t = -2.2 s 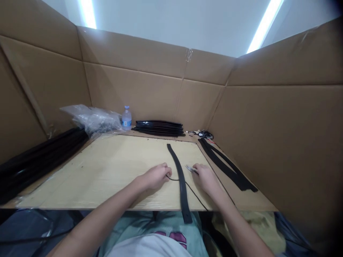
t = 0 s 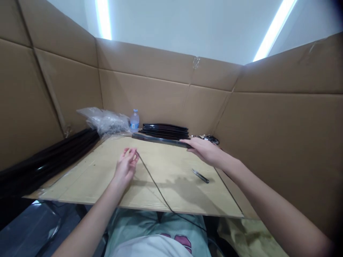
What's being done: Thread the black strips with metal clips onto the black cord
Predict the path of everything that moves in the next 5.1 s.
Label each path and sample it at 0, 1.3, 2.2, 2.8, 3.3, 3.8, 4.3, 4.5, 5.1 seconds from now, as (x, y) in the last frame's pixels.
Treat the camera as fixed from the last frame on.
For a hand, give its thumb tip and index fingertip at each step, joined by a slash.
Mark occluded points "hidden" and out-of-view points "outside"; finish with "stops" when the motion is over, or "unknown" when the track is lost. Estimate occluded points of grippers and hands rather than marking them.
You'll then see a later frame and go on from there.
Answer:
curved black strip: (180, 144) (189, 206) (189, 214) (189, 213) (189, 213) (190, 210) (205, 200) (199, 209) (192, 197)
thin black cord: (156, 186) (174, 210) (172, 214) (172, 214) (172, 215) (174, 209) (150, 193) (145, 205) (173, 216)
left hand: (135, 151)/(130, 148) (159, 200)/(171, 201) (167, 209)/(174, 209) (168, 212)/(175, 213) (169, 214)/(176, 214) (169, 207)/(173, 209) (129, 169)/(132, 168) (135, 173)/(137, 173) (168, 191)/(170, 193)
right hand: (189, 149)/(181, 142) (185, 210)/(179, 199) (180, 221)/(176, 206) (178, 215)/(178, 215) (179, 214)/(178, 215) (183, 208)/(185, 215) (197, 200)/(205, 210) (191, 212)/(197, 220) (185, 200)/(186, 203)

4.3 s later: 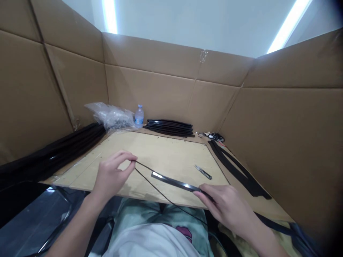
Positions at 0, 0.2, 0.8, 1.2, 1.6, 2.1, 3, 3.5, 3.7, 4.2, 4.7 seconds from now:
curved black strip: (206, 194) (201, 203) (194, 191) (193, 188) (206, 198) (208, 201) (210, 205) (211, 203) (213, 205) (210, 229) (212, 241)
thin black cord: (153, 185) (148, 196) (174, 208) (175, 186) (178, 206) (176, 204) (174, 192) (176, 189) (168, 187) (191, 218) (188, 240)
left hand: (133, 161)/(136, 160) (138, 166)/(141, 166) (170, 184)/(172, 186) (168, 193)/(174, 200) (166, 194)/(168, 194) (170, 191)/(171, 192) (161, 184)/(171, 189) (167, 185)/(175, 191) (154, 178)/(156, 185) (178, 221)/(188, 219) (187, 226)/(187, 236)
right hand: (199, 194)/(206, 204) (193, 205)/(198, 212) (187, 193)/(187, 196) (181, 186)/(187, 191) (181, 191)/(188, 195) (184, 200)/(188, 202) (181, 204)/(188, 203) (199, 204)/(182, 194) (209, 210)/(190, 199) (211, 234)/(195, 231) (206, 252)/(195, 231)

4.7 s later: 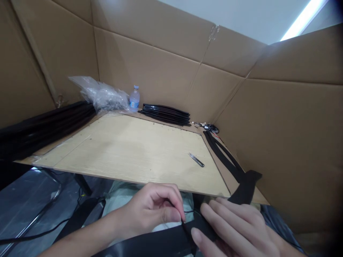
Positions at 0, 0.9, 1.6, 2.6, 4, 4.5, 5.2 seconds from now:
curved black strip: (209, 227) (204, 184) (206, 193) (205, 205) (201, 178) (182, 180) (179, 184)
thin black cord: (184, 226) (176, 184) (171, 187) (153, 180) (174, 177) (170, 161) (166, 165)
left hand: (184, 213)/(181, 221) (170, 190)/(177, 195) (167, 179)/(171, 184) (150, 176)/(150, 175) (182, 183)/(179, 183) (181, 165)/(174, 165) (176, 168)/(172, 163)
right hand: (201, 236)/(192, 217) (184, 183)/(185, 178) (178, 190)/(181, 187) (201, 208)/(193, 203) (193, 177)/(194, 177) (184, 162)/(181, 166) (180, 168)/(181, 162)

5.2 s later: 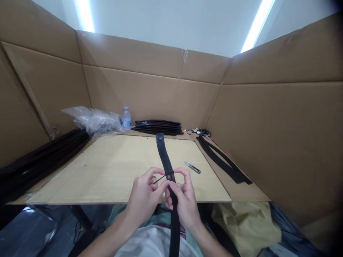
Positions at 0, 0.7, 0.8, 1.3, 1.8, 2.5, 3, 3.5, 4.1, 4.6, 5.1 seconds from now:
curved black strip: (174, 196) (172, 200) (171, 201) (170, 204) (171, 210) (171, 207) (171, 207) (167, 196) (165, 210) (168, 216) (166, 207)
thin black cord: (159, 179) (156, 184) (156, 184) (155, 188) (154, 192) (154, 193) (153, 194) (157, 185) (152, 201) (155, 199) (153, 190)
left hand: (168, 181)/(165, 176) (164, 186)/(162, 183) (164, 186)/(161, 183) (162, 190)/(159, 187) (161, 194)/(157, 190) (164, 192)/(160, 189) (166, 190)/(164, 197) (155, 185)/(152, 195) (172, 216)/(160, 206) (170, 209)/(154, 201) (166, 194)/(154, 194)
right hand: (172, 180)/(174, 173) (169, 181)/(170, 177) (169, 181)/(170, 177) (168, 186)/(169, 181) (168, 190)/(169, 184) (169, 187)/(164, 194) (169, 191)/(163, 199) (168, 194)/(160, 184) (160, 222)/(163, 219) (159, 217)/(167, 214) (167, 197)/(170, 205)

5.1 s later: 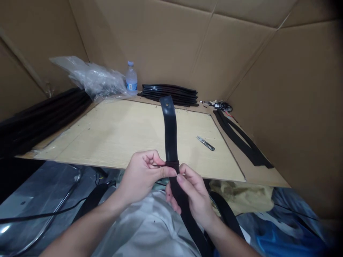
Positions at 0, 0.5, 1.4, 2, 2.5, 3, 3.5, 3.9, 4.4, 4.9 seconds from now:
curved black strip: (176, 186) (176, 186) (163, 166) (155, 160) (173, 158) (173, 155) (170, 155) (167, 160) stops
thin black cord: (161, 165) (162, 166) (155, 163) (151, 177) (158, 168) (156, 166) (152, 166) (154, 168) stops
left hand: (177, 172)/(162, 170) (178, 171)/(161, 169) (174, 164)/(159, 162) (158, 150)/(150, 148) (162, 142)/(157, 144) (158, 138)/(152, 145) (157, 138)/(148, 142) (160, 142)/(153, 145) (160, 142)/(152, 145) (159, 141)/(151, 142)
right hand: (178, 176)/(180, 182) (169, 184)/(176, 183) (187, 140)/(187, 134) (175, 154)/(163, 161) (174, 162)/(180, 162) (176, 150)/(176, 157) (175, 156)/(169, 152) (167, 172)/(169, 170) (165, 170)/(173, 170) (172, 162)/(168, 156)

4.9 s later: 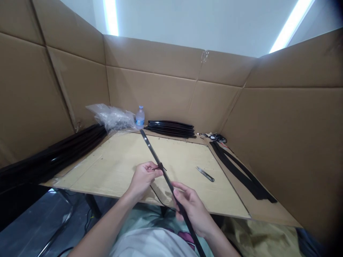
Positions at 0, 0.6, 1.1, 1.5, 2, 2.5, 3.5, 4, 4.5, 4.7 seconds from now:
curved black strip: (172, 190) (174, 187) (171, 193) (175, 198) (173, 191) (176, 195) (186, 205) (185, 205) (183, 198) (183, 197)
thin black cord: (159, 198) (161, 196) (161, 199) (162, 201) (161, 200) (162, 200) (171, 193) (172, 207) (168, 204) (170, 186)
left hand: (164, 170)/(156, 171) (165, 173)/(155, 176) (171, 184)/(162, 176) (173, 187)/(161, 184) (168, 176)/(158, 177) (172, 182)/(161, 182) (184, 197)/(173, 198) (180, 191)/(166, 193) (176, 187)/(167, 190) (179, 200)/(169, 190)
right hand: (175, 190)/(171, 186) (179, 190)/(182, 195) (175, 200)/(169, 196) (173, 209)/(180, 207) (177, 191)/(175, 192) (171, 204)/(178, 202) (186, 186)/(181, 199) (183, 190)/(186, 199) (185, 193)/(182, 196) (183, 197)/(181, 188)

